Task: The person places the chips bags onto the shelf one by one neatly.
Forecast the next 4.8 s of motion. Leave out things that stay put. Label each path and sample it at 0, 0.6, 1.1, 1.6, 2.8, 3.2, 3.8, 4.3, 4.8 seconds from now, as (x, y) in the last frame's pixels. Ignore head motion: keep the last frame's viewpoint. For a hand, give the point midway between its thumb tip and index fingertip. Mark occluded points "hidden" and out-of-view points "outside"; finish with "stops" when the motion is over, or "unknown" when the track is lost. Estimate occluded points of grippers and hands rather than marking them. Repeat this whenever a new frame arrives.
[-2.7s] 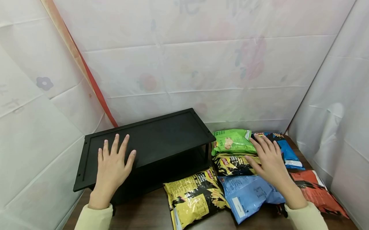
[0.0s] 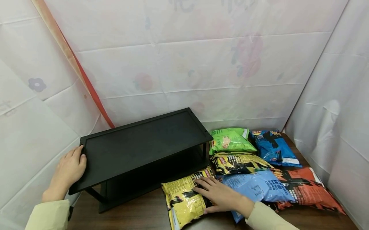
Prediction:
yellow and black chips bag: (191, 197) (191, 197) (190, 198) (189, 198) (188, 197) (187, 198) (184, 200) (184, 200) (182, 197)
right hand: (192, 201) (196, 204) (196, 203) (196, 202) (195, 197) (195, 196) (192, 196) (193, 196) (194, 190)

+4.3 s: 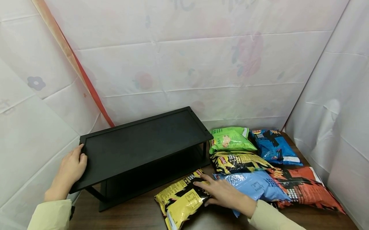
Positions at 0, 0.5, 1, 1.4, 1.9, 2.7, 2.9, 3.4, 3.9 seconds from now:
yellow and black chips bag: (184, 199) (182, 197) (182, 194) (183, 192) (183, 189) (182, 188) (182, 185) (182, 183) (182, 182)
right hand: (193, 195) (195, 189) (193, 184) (193, 181) (193, 178) (190, 174) (190, 170) (188, 171) (191, 174)

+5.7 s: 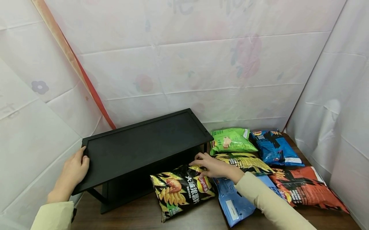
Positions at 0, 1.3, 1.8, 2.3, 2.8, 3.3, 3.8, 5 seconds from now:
yellow and black chips bag: (183, 190) (183, 192) (182, 192) (180, 196) (180, 197) (180, 197) (179, 196) (181, 192)
right hand: (189, 172) (187, 182) (188, 189) (189, 186) (190, 188) (187, 190) (187, 191) (188, 186)

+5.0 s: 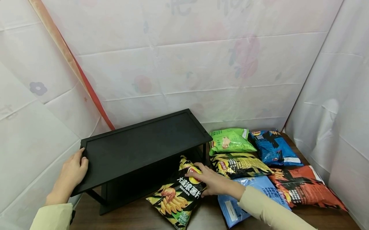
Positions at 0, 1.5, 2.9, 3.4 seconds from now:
yellow and black chips bag: (180, 194) (180, 194) (181, 186) (182, 174)
right hand: (188, 187) (191, 189) (195, 174) (197, 161)

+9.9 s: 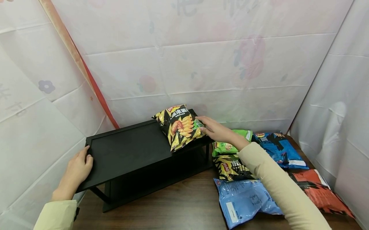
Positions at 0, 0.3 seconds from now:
right hand: (192, 123) (191, 131)

